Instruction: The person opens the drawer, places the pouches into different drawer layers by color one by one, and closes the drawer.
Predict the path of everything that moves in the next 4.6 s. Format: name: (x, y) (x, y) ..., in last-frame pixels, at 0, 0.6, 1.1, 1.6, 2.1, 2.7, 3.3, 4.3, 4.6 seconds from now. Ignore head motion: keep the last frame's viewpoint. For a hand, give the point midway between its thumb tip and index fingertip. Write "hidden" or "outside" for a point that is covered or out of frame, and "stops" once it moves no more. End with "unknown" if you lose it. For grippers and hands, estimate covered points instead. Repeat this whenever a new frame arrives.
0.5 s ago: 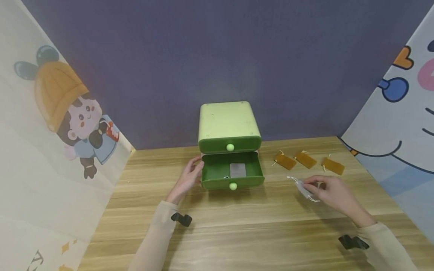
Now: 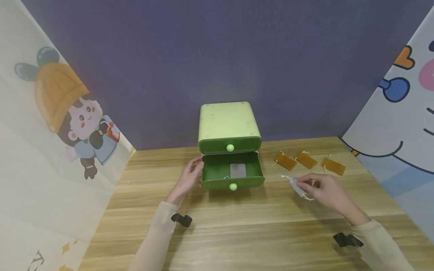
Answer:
gray drawstring pouch: (298, 188) (290, 185) (284, 182) (280, 181) (277, 179) (271, 176) (262, 173) (250, 169) (247, 167)
right hand: (301, 184) (292, 181) (286, 179) (283, 178) (281, 177) (273, 173) (264, 171) (251, 166) (247, 164)

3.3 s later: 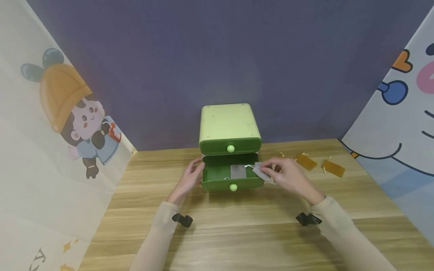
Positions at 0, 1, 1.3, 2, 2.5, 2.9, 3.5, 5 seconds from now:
gray drawstring pouch: (262, 173) (251, 170) (248, 169) (243, 168) stops
right hand: (264, 171) (251, 167) (248, 165) (242, 166) (244, 165) (246, 164) (254, 167) (237, 193)

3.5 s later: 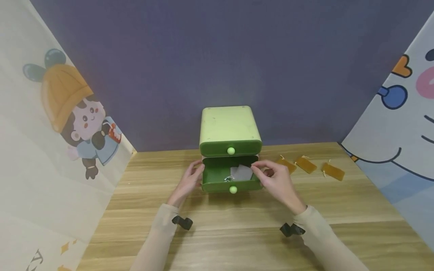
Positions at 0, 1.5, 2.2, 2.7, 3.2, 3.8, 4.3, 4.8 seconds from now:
right hand: (254, 169) (237, 195) (236, 194) (236, 192) (236, 189) (236, 187) stops

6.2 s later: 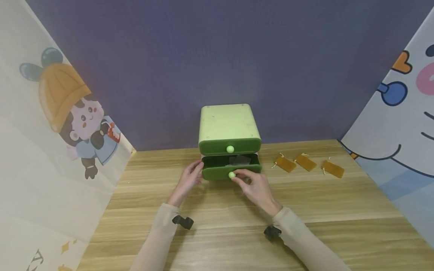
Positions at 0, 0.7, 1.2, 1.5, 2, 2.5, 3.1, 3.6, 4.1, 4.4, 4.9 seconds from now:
right hand: (234, 178) (233, 175) (233, 174) (233, 172) (233, 170) (232, 169) (233, 167) (232, 165) (231, 164) (232, 166) (232, 173)

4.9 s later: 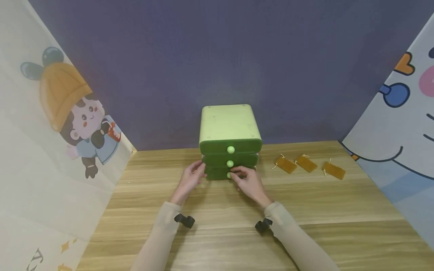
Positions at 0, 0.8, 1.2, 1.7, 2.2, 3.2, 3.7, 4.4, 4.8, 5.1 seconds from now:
right hand: (232, 174) (232, 177) (232, 178) (232, 178) (229, 179) (230, 183) (231, 184) (231, 187) stops

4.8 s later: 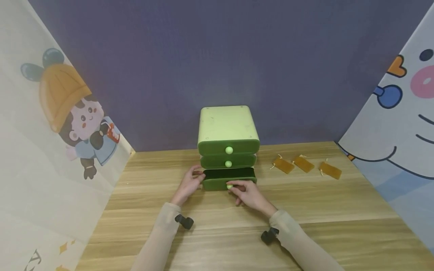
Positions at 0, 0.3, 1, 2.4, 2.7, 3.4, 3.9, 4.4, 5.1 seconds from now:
right hand: (230, 189) (230, 190) (230, 195) (231, 201) (231, 203) (231, 206) (241, 195) (254, 183) (262, 179)

